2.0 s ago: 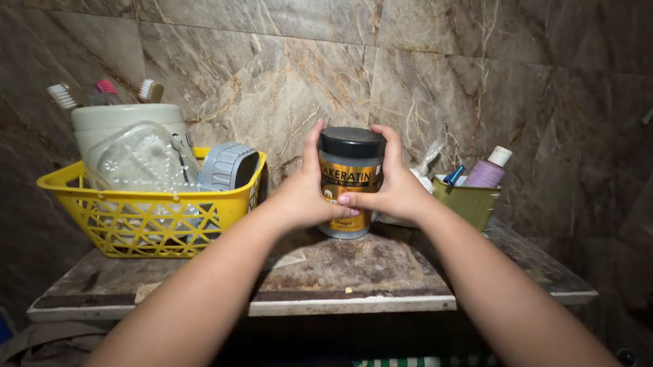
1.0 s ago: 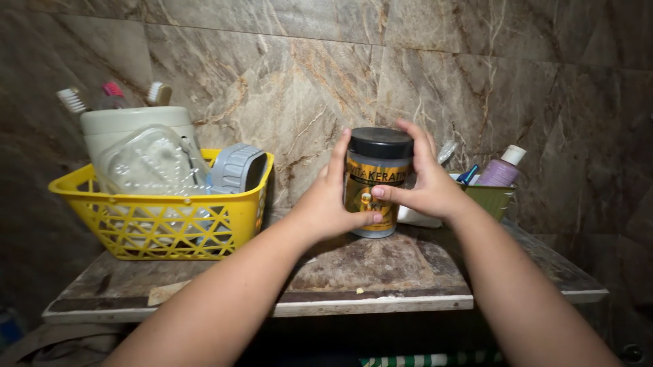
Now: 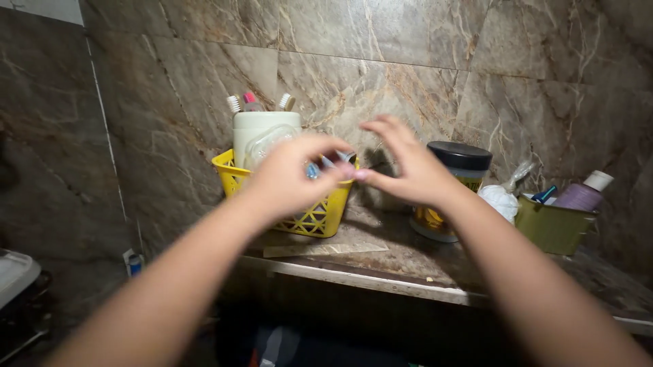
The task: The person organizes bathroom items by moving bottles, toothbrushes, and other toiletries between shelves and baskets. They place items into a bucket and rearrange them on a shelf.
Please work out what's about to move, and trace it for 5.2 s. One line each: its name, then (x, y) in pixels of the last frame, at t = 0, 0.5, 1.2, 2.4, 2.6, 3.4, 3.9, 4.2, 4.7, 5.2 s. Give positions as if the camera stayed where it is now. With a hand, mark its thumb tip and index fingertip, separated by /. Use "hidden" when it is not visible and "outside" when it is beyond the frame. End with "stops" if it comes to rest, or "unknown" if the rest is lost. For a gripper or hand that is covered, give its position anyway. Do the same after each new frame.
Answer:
yellow plastic basket of toiletries: (288, 202) (278, 204) (332, 212) (363, 191) (363, 191) (363, 191) hidden hidden hidden hidden
left hand: (349, 174)/(349, 155) (251, 140)/(220, 135) (304, 150)/(268, 145) (357, 99)/(325, 66) (409, 88)/(371, 37) outside outside outside outside outside
right hand: (360, 179)/(363, 125) (324, 179)/(322, 149) (372, 213)/(371, 153) (506, 143)/(510, 99) (547, 161)/(552, 115) outside outside outside unknown

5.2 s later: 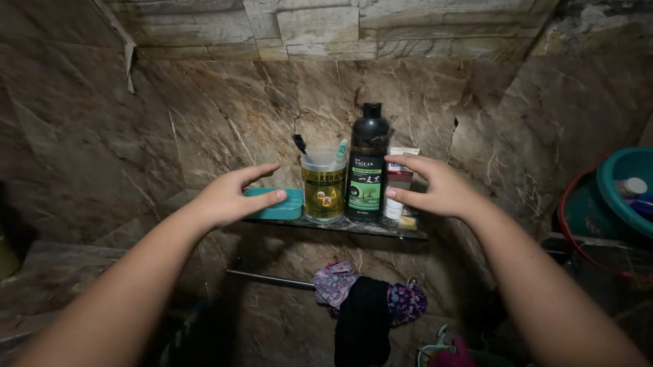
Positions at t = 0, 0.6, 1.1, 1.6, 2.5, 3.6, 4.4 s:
pair of toothbrushes, black and teal-white: (321, 159) (321, 159) (321, 159) (323, 154) (333, 136) (465, 126) (592, 217)
left hand: (283, 198)/(278, 166) (310, 199)/(298, 166) (330, 185)/(292, 148) (319, 156)/(304, 130) (329, 132)/(328, 100) (470, 158)/(457, 143) (579, 241)/(587, 235)
right hand: (393, 196)/(388, 160) (378, 201)/(376, 163) (348, 181)/(360, 147) (330, 152)/(339, 137) (321, 125)/(330, 104) (459, 120)/(465, 91) (591, 199)/(592, 186)

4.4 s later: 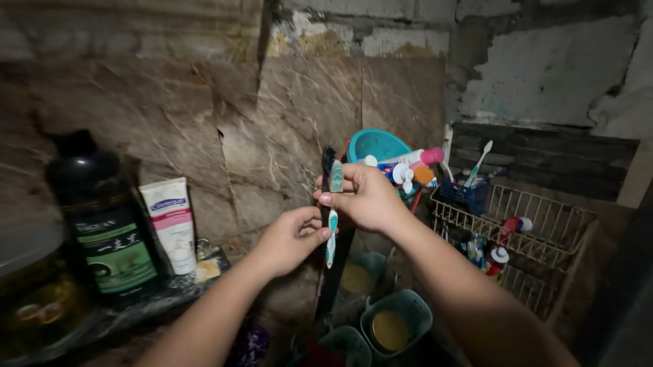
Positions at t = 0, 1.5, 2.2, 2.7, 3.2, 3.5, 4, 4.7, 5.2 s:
pair of toothbrushes, black and teal-white: (331, 206) (357, 200) (446, 199) (505, 207) (522, 231) (518, 246) (525, 259) (521, 263) (517, 269)
left hand: (329, 233)/(332, 225) (355, 233)/(358, 223) (414, 221)/(423, 212) (434, 215)/(446, 210) (496, 239)/(502, 224) (504, 248)/(505, 237) (509, 249)/(506, 245) (507, 259)/(507, 255) (505, 276)/(508, 260)
right hand: (322, 196)/(320, 185) (351, 196)/(346, 184) (442, 198)/(437, 186) (506, 202)/(503, 191) (516, 232)/(518, 226) (513, 248)/(513, 242) (523, 256)/(522, 249) (524, 260)/(520, 258) (512, 274)/(510, 270)

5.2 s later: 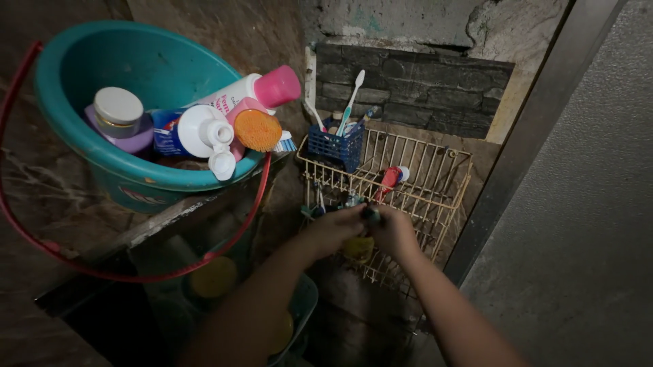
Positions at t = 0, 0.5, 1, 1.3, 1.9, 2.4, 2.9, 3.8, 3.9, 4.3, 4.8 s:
pair of toothbrushes, black and teal-white: (370, 217) (383, 228) (383, 236) (388, 230) (364, 123) (338, 79) (322, 78) (284, 75) stops
left hand: (360, 227)/(364, 205) (377, 241)/(382, 207) (379, 238)/(380, 230) (381, 234)/(382, 216) (376, 168)/(368, 132) (350, 103)/(346, 87) (361, 116)/(357, 84) (358, 131)/(341, 99) (361, 131)/(346, 102) (283, 122)/(299, 116) unknown
right hand: (368, 221)/(365, 217) (378, 229)/(375, 223) (379, 238)/(377, 233) (382, 235)/(381, 227) (388, 127)/(392, 127) (355, 99)/(353, 95) (353, 121)/(354, 127) (361, 98)/(361, 72) (360, 88)/(359, 67) (335, 42)/(325, 36) outside

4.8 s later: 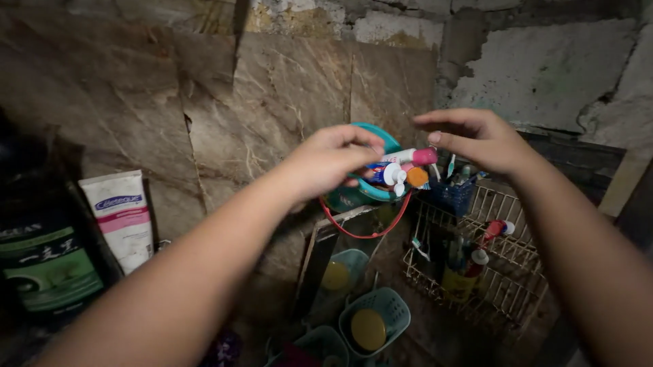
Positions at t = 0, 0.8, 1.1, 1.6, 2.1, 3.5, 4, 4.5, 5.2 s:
teal bucket with red handle: (365, 175) (369, 178) (366, 172) (357, 172) (353, 135) hidden hidden hidden hidden
white bottle with pink cap: (405, 157) hidden hidden (380, 156) (390, 75) hidden hidden hidden hidden
left hand: (378, 151)/(383, 149) (353, 197)/(369, 165) (348, 203)/(366, 157) (345, 201)/(363, 149) (334, 158)/(339, 90) unknown
right hand: (431, 141)/(417, 123) (384, 170)/(373, 150) (375, 163)/(370, 148) (386, 150)/(381, 143) (403, 37)/(389, 45) unknown

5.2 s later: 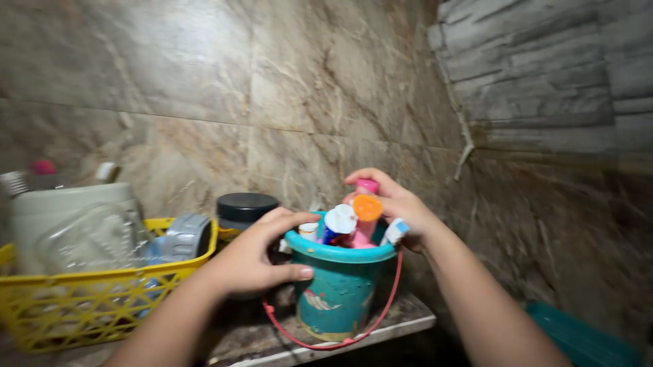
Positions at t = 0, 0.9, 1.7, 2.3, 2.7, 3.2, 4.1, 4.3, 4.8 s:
teal bucket with red handle: (340, 277) (334, 282) (339, 275) (341, 271) (347, 270) (343, 270) (330, 273) (312, 283) (223, 317)
white bottle with pink cap: (364, 206) (370, 218) (381, 218) (386, 213) (395, 210) (393, 209) (371, 202) (360, 201) (336, 159)
left hand: (308, 279)/(318, 221) (264, 221)/(299, 209) (268, 204)/(310, 218) (281, 210)/(311, 213) (285, 202)/(316, 209) (288, 203)/(315, 211) (312, 286)/(282, 229) (293, 292)/(260, 231) (189, 334)/(164, 250)
right hand: (360, 197)/(351, 183) (375, 201)/(359, 202) (383, 203)/(373, 200) (392, 204)/(382, 195) (399, 202)/(389, 198) (392, 200)/(381, 194) (367, 192)/(357, 187) (364, 178)/(347, 184) (369, 109)/(343, 122)

